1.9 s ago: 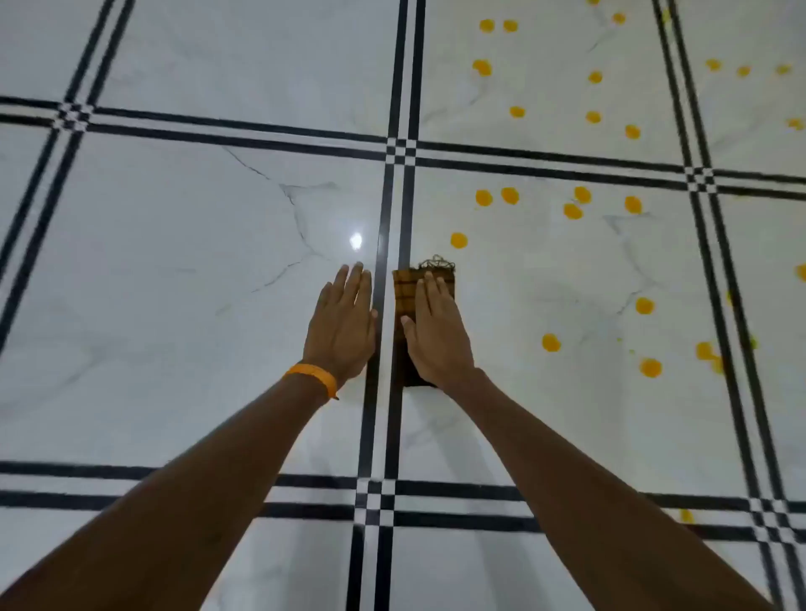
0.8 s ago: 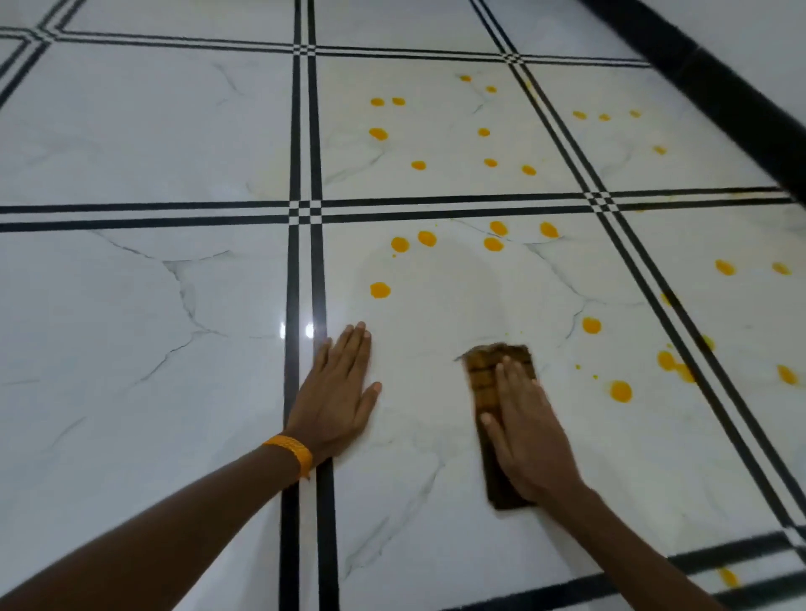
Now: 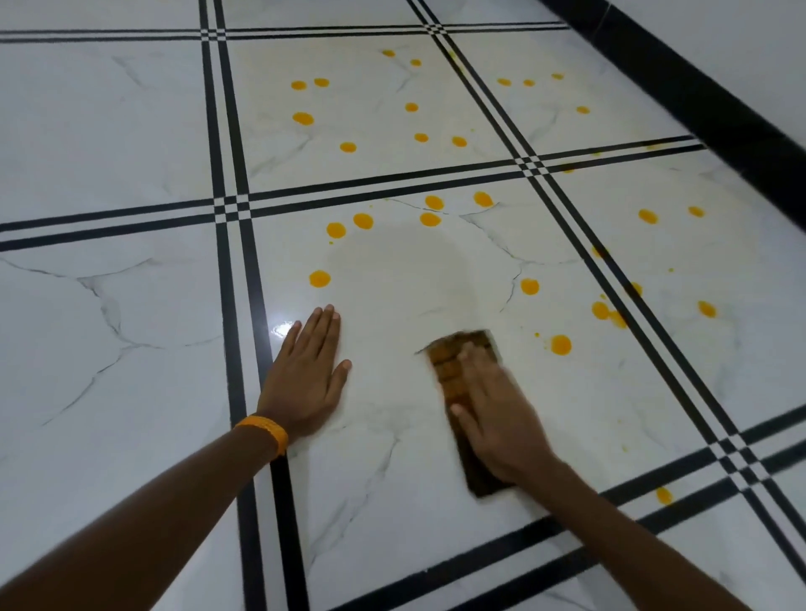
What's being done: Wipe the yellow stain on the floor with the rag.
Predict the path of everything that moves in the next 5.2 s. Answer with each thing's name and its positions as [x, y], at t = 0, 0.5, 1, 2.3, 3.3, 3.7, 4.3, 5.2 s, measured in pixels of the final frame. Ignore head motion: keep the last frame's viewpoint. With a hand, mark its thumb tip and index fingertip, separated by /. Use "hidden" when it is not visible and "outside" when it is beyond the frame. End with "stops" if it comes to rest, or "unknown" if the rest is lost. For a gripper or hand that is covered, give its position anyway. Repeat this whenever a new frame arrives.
brown and black plaid rag: [474, 411] [556, 425] [524, 375] [615, 490] [641, 451] [650, 414] [649, 425] [609, 396]
left hand: [345, 359]/[333, 314] [422, 332]/[401, 295] [431, 332]/[411, 290] [486, 361]/[464, 312] [488, 363]/[464, 315] [489, 362]/[467, 314] [496, 324]/[475, 298] [496, 324]/[474, 299]
right hand: [455, 403]/[468, 354] [532, 407]/[558, 366] [506, 356]/[536, 328] [593, 469]/[626, 429] [618, 429]/[656, 396] [627, 398]/[647, 362] [642, 377]/[648, 373] [596, 366]/[612, 349]

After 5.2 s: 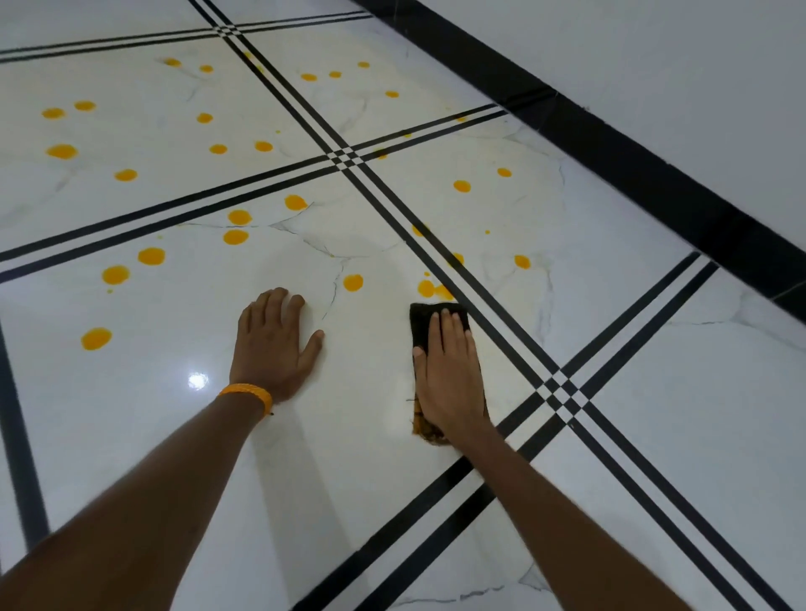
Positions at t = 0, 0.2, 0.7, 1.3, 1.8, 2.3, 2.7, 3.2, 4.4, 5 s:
brown and black plaid rag: [443, 372] [477, 372] [497, 316] [500, 258] [469, 277] [428, 278] [396, 292] [413, 323] [480, 274] [460, 313]
left hand: [315, 333]/[294, 311] [315, 335]/[293, 313] [315, 330]/[289, 288] [316, 331]/[292, 288] [316, 306]/[285, 266] [319, 295]/[288, 262] [319, 295]/[287, 264] [294, 302]/[269, 272] [347, 290]/[334, 261] [347, 287]/[333, 260]
right hand: [422, 347]/[441, 325] [454, 348]/[475, 318] [478, 297]/[494, 274] [480, 229]/[510, 232] [447, 252]/[470, 244] [406, 266]/[412, 239] [366, 278]/[382, 253] [385, 316]/[390, 280] [453, 254]/[477, 236] [434, 307]/[435, 272]

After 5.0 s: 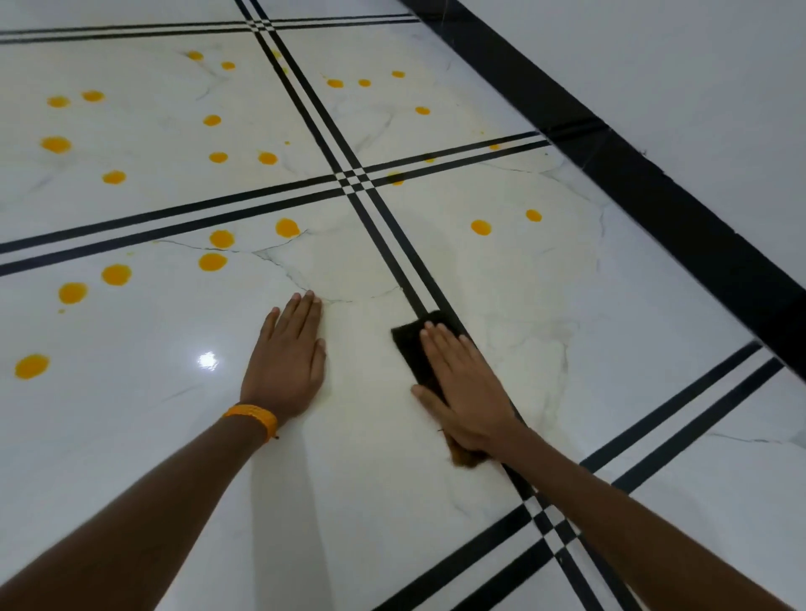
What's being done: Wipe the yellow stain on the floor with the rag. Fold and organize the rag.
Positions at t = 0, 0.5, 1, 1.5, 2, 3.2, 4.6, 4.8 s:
brown and black plaid rag: [447, 388] [384, 394] [414, 342] [415, 341] [427, 344] [442, 254] [427, 308] [420, 309]
left hand: [320, 339]/[313, 301] [279, 338]/[266, 301] [279, 342]/[263, 310] [322, 311]/[323, 301] [380, 315]/[387, 299] [405, 186]/[388, 193] [372, 302]/[393, 261] [371, 276]/[381, 235]
right hand: [415, 379]/[427, 331] [349, 393]/[358, 342] [409, 339]/[416, 325] [402, 317]/[419, 328] [419, 321]/[425, 324] [503, 246]/[496, 255] [490, 274]/[475, 249] [495, 262]/[526, 215]

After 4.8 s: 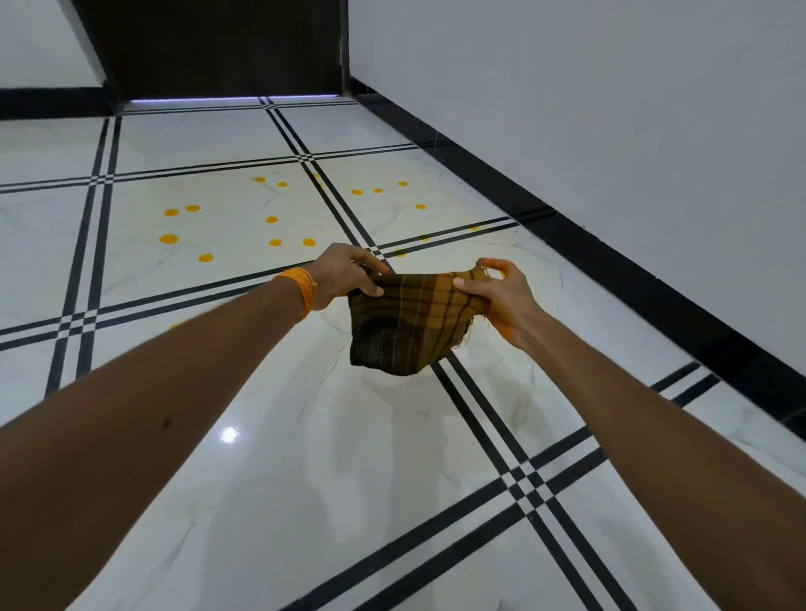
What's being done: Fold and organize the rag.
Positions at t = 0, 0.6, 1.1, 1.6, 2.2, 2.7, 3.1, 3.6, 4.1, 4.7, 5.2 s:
brown and black plaid rag: [411, 319] [417, 304] [406, 321] [407, 316] [409, 309] [410, 304] [433, 317] [412, 308] [377, 302] [325, 181] hidden
left hand: [379, 296]/[385, 274] [378, 260]/[372, 270] [380, 241]/[385, 270] [374, 273]/[386, 259] [366, 306]/[372, 280] [361, 292]/[367, 291] [426, 319]/[429, 305] [423, 304]/[432, 284] [382, 292]/[386, 280] [314, 151]/[302, 129] unknown
right hand: [453, 286]/[475, 261] [468, 291]/[460, 275] [466, 291]/[458, 275] [451, 283]/[453, 255] [452, 301]/[452, 274] [450, 269]/[450, 284] [419, 280]/[418, 275] [442, 240]/[450, 248] [394, 283]/[390, 275] [348, 139]/[326, 169] unknown

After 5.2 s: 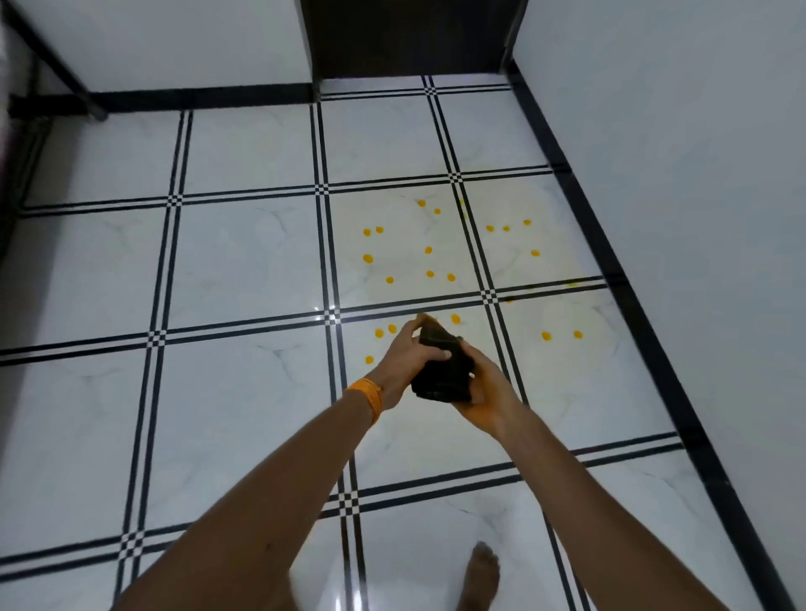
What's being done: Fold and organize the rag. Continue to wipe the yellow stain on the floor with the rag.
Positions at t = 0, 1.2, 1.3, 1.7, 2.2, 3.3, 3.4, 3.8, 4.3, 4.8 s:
brown and black plaid rag: [442, 367] [337, 302] [345, 304] [351, 315] [373, 306] [403, 337] [417, 323] [404, 329] [411, 344] [391, 322]
left hand: [450, 358]/[436, 324] [330, 297]/[338, 295] [339, 298]/[347, 291] [339, 306]/[345, 294] [343, 273]/[346, 260] [347, 279]/[350, 263] stops
right hand: [458, 345]/[442, 347] [340, 304]/[345, 294] [347, 305]/[354, 296] [358, 323]/[370, 322] [366, 293]/[383, 289] [395, 320]/[418, 319] [410, 303]/[434, 312] [395, 311]/[417, 310] [405, 324]/[428, 330] [383, 302]/[407, 307]

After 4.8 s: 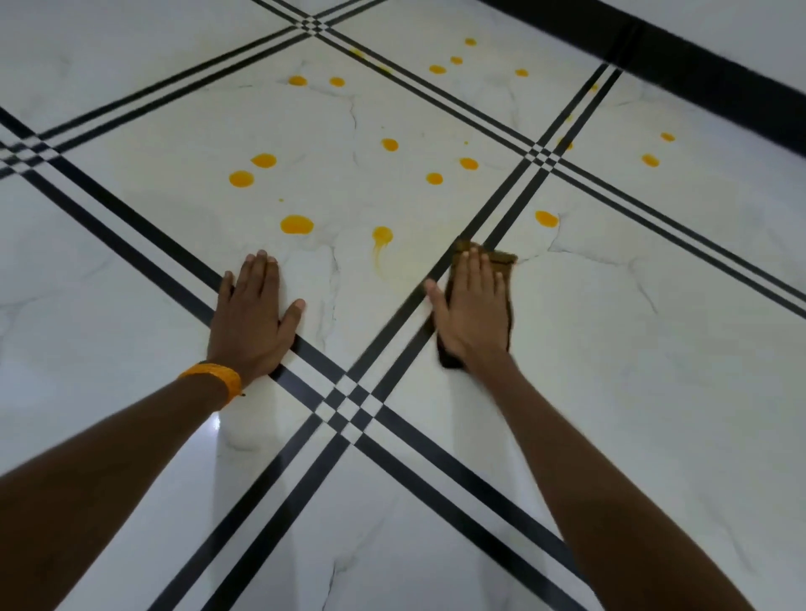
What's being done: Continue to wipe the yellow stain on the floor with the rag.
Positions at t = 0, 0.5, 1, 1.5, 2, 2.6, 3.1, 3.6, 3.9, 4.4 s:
brown and black plaid rag: [476, 307] [389, 280] [353, 264] [354, 263] [347, 224] [269, 159] [229, 185] [248, 226] [319, 177] [356, 210]
left hand: [299, 299]/[270, 260] [199, 242]/[165, 213] [199, 241]/[166, 210] [199, 239]/[166, 208] [194, 244]/[169, 217] [170, 201]/[148, 174] [163, 200]/[148, 175] [163, 202]/[148, 177] [166, 205]/[150, 178] [168, 209]/[153, 184]
right hand: [434, 278]/[472, 256] [343, 265]/[370, 232] [304, 255]/[329, 223] [307, 260]/[329, 224] [301, 211]/[328, 184] [222, 141]/[256, 121] [187, 168]/[202, 146] [209, 216]/[211, 188] [287, 155]/[305, 140] [325, 196]/[334, 176]

